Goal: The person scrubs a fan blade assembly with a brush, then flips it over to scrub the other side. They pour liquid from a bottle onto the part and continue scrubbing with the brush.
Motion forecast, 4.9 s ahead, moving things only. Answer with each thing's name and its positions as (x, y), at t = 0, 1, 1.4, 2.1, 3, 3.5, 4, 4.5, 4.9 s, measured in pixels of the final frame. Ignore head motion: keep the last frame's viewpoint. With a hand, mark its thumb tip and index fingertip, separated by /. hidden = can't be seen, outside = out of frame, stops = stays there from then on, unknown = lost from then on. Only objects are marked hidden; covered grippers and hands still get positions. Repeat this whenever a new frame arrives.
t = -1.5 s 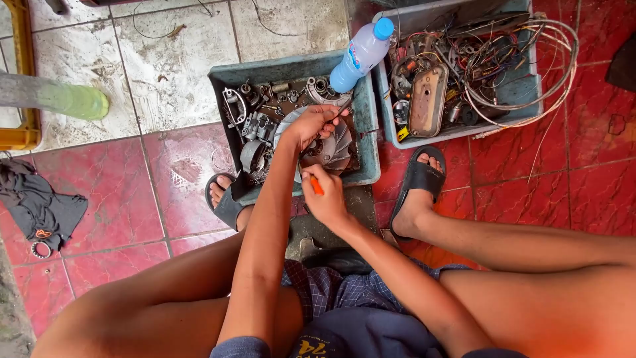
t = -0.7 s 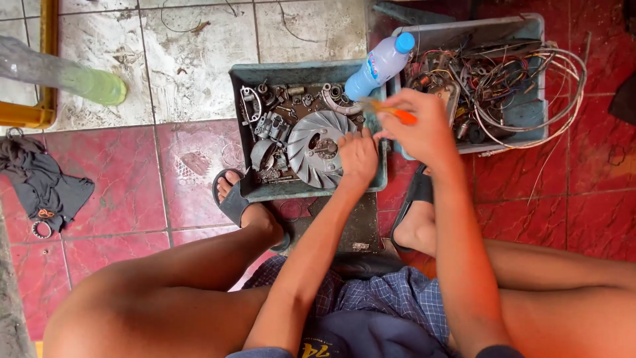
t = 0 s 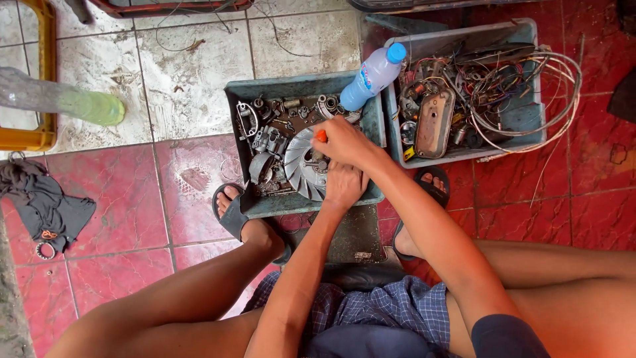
orange-handled paintbrush: (320, 138) (332, 136) (334, 142) (353, 140) (363, 145) (360, 144) (360, 144) (354, 149) (346, 159)
round finned metal fan assembly: (317, 161) (321, 160) (321, 161) (329, 158) (331, 155) (331, 155) (329, 156) stops
thin metal rod tool: hidden hidden hidden hidden hidden (332, 177) (325, 171) stops
left hand: (367, 166)/(360, 175) (371, 174)/(357, 180) (368, 178)/(358, 183) (363, 191)/(351, 191) (345, 197)/(351, 180) (340, 197)/(327, 172) (327, 171)/(337, 185) (320, 173)/(333, 196) (319, 173)/(331, 192)
right hand: (316, 144)/(330, 148) (327, 142)/(335, 146) (331, 142)/(346, 148) (349, 138)/(358, 149) (359, 145)/(368, 155) (356, 144)/(364, 154) (356, 146)/(366, 157) (349, 144)/(348, 155) (344, 156)/(345, 165)

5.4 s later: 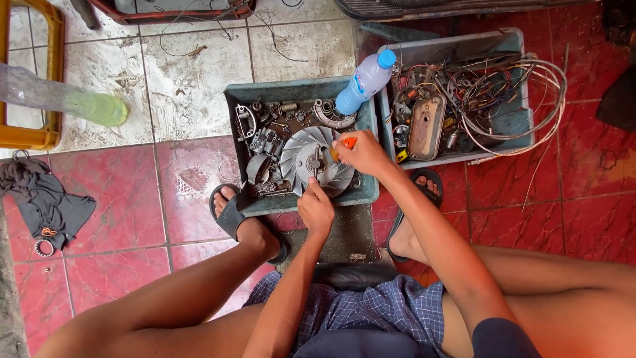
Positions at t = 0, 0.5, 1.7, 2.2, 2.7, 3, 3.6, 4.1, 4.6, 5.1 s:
orange-handled paintbrush: (342, 148) (348, 155) (346, 158) (347, 164) (343, 177) (352, 145) (260, 153) (256, 154) (257, 150) (259, 149)
right hand: (340, 146)/(338, 154) (353, 146)/(349, 150) (351, 150)/(347, 154) (346, 167)/(342, 161) (343, 172)/(338, 172) (351, 148)/(348, 138) (271, 150)/(276, 152) (267, 157)/(273, 154) (271, 151)/(274, 151) (270, 156)/(275, 154)

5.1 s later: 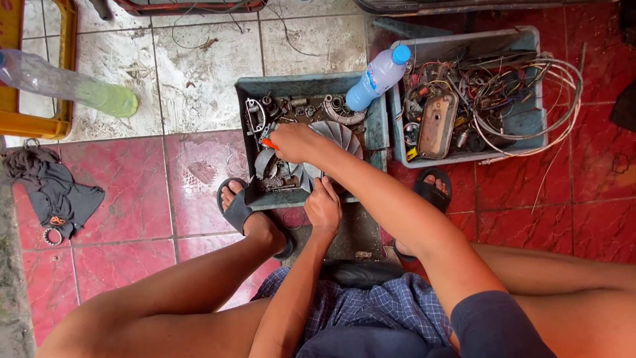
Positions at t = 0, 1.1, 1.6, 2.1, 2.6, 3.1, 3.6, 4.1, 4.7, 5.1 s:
orange-handled paintbrush: (269, 144) (367, 149) (360, 183) (340, 180) (354, 161) (353, 171) (363, 159) (366, 155) (361, 143) (361, 143)
right hand: (280, 151)/(285, 150) (361, 152)/(358, 145) (359, 187)/(352, 180) (342, 191)/(333, 187) (357, 181)/(349, 176) (353, 181)/(349, 176) (367, 168)/(371, 155) (378, 151)/(376, 150) (364, 128)/(360, 140) (353, 150)/(351, 143)

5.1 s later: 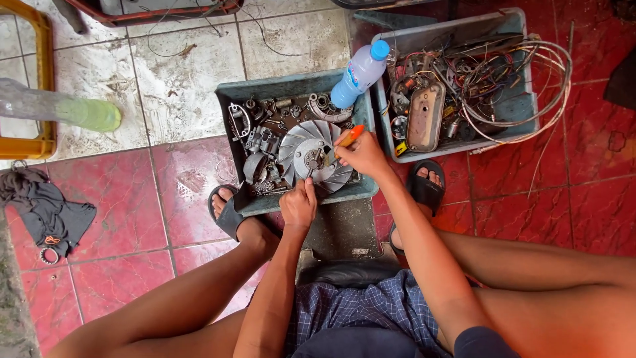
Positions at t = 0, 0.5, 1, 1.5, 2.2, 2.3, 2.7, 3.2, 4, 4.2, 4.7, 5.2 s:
orange-handled paintbrush: (345, 142) (344, 146) (343, 154) (351, 159) (352, 141) (348, 148) (353, 141) (361, 136) (353, 136) (351, 148) (344, 155) (348, 162)
right hand: (338, 150)/(335, 143) (342, 148)/(334, 149) (341, 158)/(337, 160) (349, 162)/(350, 166) (347, 138)/(340, 134) (342, 148)/(336, 145) (347, 145)/(342, 141) (352, 143)/(349, 139) (347, 146)/(343, 142) (344, 156)/(340, 152) (340, 159)/(335, 155) (343, 170)/(340, 167)

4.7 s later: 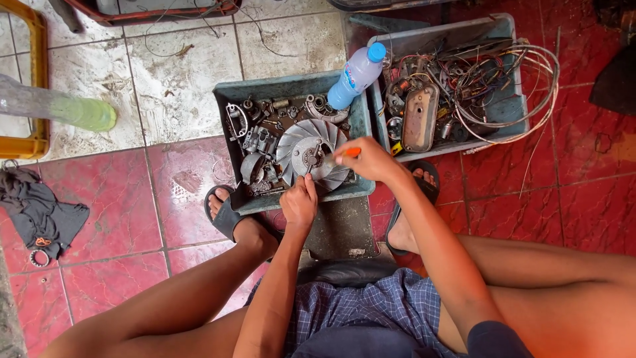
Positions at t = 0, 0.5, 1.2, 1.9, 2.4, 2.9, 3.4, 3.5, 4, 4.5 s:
orange-handled paintbrush: (344, 155) (348, 161) (361, 144) (347, 159) (340, 160) (347, 154) (343, 151) (342, 151) (348, 150) (343, 147)
right hand: (340, 159)/(334, 155) (343, 169)/(340, 167) (357, 141)/(351, 137) (341, 165)/(337, 162) (337, 165)/(334, 160) (342, 158)/(339, 158) (335, 158)/(332, 155) (337, 156)/(334, 154) (346, 148)/(343, 151) (342, 150)/(344, 156)

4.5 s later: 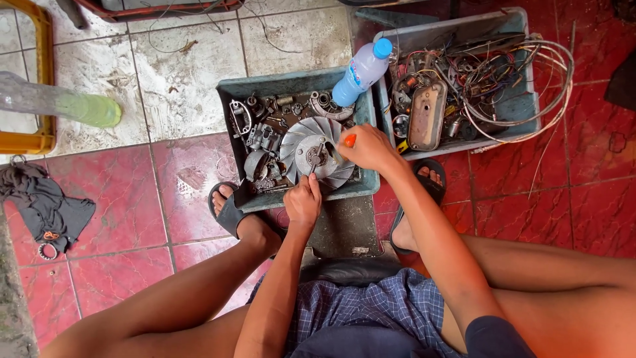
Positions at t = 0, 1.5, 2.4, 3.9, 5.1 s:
right hand: (343, 148)/(346, 155) (331, 135)/(339, 144) (331, 138)/(330, 145) (335, 146)/(346, 154) (331, 137)/(331, 147)

